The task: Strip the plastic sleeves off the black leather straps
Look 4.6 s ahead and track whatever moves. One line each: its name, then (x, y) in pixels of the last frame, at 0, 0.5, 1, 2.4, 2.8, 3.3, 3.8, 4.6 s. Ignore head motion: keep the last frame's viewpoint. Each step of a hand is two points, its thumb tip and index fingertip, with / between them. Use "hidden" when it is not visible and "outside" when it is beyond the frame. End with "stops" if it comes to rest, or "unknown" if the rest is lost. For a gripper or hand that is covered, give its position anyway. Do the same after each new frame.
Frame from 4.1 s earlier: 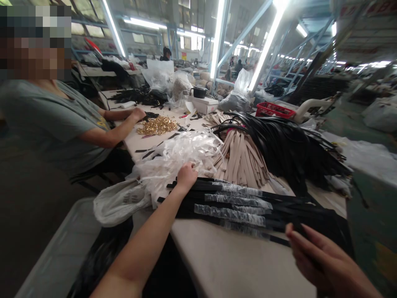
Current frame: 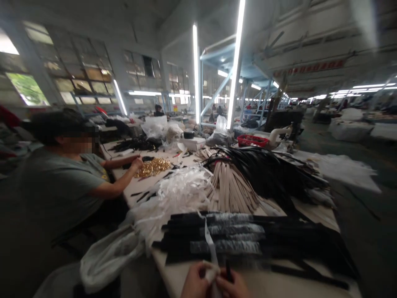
black leather strap: (230, 275) outside outside hidden outside outside outside outside
clear plastic sleeve: (211, 244) (209, 243) (202, 245) (186, 257) (183, 257) (183, 259) (192, 252) (198, 252)
left hand: (217, 262)/(215, 261) (222, 273)/(220, 272) (210, 270)/(212, 257) (211, 278)/(215, 280) (208, 271)/(210, 275) (207, 268)/(213, 275) (209, 272)/(217, 281) (226, 297)/outside
right hand: (216, 262)/(216, 266) (222, 277)/(222, 272) (216, 291)/(222, 291) unknown

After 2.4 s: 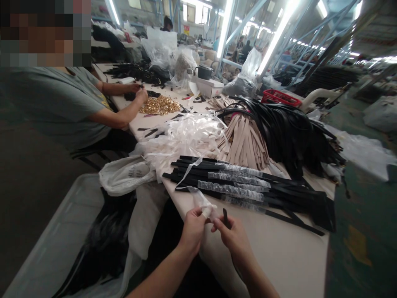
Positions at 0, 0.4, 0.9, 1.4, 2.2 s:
black leather strap: hidden (234, 262) (236, 267) (233, 250) (234, 245)
clear plastic sleeve: (194, 190) (190, 190) (191, 192) (200, 189) (207, 190)
left hand: (216, 210)/(218, 211) (213, 204)/(213, 206) (214, 202)/(217, 208) (216, 206)/(221, 212) (231, 226)/(234, 234)

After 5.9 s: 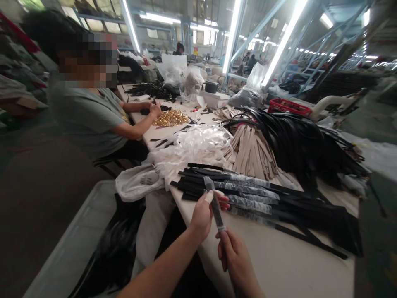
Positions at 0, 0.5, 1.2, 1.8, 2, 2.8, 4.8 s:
black leather strap: (228, 261) (228, 266) (234, 295) (236, 267) (250, 249) (270, 214) (263, 204)
clear plastic sleeve: (217, 211) (219, 224) (228, 264) (222, 227) (231, 212) (238, 199) (236, 197)
left hand: (214, 194)/(223, 197) (213, 201)/(221, 203) (221, 212)/(226, 210) (205, 184)/(209, 180) (212, 183)/(216, 182) (246, 209)/(253, 214) (232, 211)/(235, 212)
right hand: (224, 230)/(217, 240) (220, 228)/(215, 236) (212, 185)/(217, 194) (239, 250)/(237, 239) (253, 265)/(250, 270) (313, 242)/(312, 248) (287, 193)/(281, 196)

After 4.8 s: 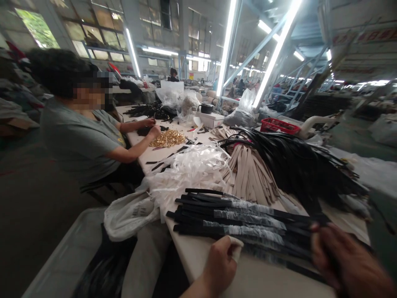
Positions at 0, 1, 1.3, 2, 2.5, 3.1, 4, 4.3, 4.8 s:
black leather strap: (332, 257) (252, 259) (266, 257) outside outside outside outside outside outside
clear plastic sleeve: hidden (232, 171) (241, 229) (227, 232) (226, 230) (228, 230) (228, 227) (227, 228) (225, 228)
left hand: (239, 250)/(243, 251) (235, 174)/(235, 171) (268, 294)/(284, 290) (242, 274)/(240, 280) (242, 273)/(241, 272) (237, 264)/(234, 268) (240, 270)/(241, 276) (231, 254)/(235, 261) (234, 256)/(236, 261)
right hand: (298, 228)/(292, 229) (245, 253)/(239, 259) (257, 271)/(251, 269) (242, 290)/outside (245, 290)/(243, 296) (242, 285)/(242, 270) (247, 277)/(242, 282) (246, 280)/(240, 278) (244, 279)/(239, 281)

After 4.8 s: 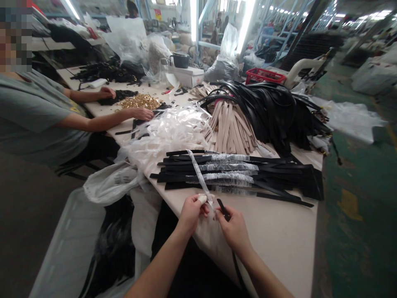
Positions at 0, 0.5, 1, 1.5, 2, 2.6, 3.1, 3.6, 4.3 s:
black leather strap: (237, 267) (239, 269) (236, 270) (233, 267) (244, 275) (242, 274) (238, 265) (227, 251) (234, 257)
clear plastic sleeve: (201, 179) (202, 179) (199, 178) (200, 176) (210, 180) (200, 177) (199, 175) (200, 182) (204, 188)
left hand: (209, 197)/(212, 201) (208, 201)/(211, 203) (204, 203)/(206, 203) (210, 194)/(211, 200) (213, 192)/(218, 198) (212, 191)/(215, 194) (208, 192)/(214, 195) (212, 206)/(218, 207) (224, 221)/(230, 222)
right hand: (217, 211)/(213, 213) (212, 205)/(209, 200) (212, 201)/(208, 201) (210, 208)/(212, 202) (220, 214)/(219, 223) (223, 214)/(212, 226) (214, 224)/(211, 229) (219, 225)/(215, 241) (230, 238)/(224, 253)

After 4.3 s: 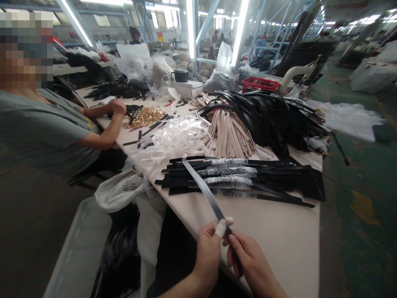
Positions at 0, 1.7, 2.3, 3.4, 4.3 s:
black leather strap: (234, 255) (236, 261) (236, 258) (227, 235) (208, 246)
clear plastic sleeve: (205, 190) (205, 194) (208, 204) (206, 194) (208, 238)
left hand: (224, 220)/(230, 222) (224, 226)/(239, 239) (222, 226)/(233, 235) (218, 210)/(223, 209) (193, 181)/(199, 188)
right hand: (230, 236)/(226, 252) (236, 263)/(232, 282) (234, 257)/(232, 277) (226, 230)/(222, 236) (173, 140)/(179, 148)

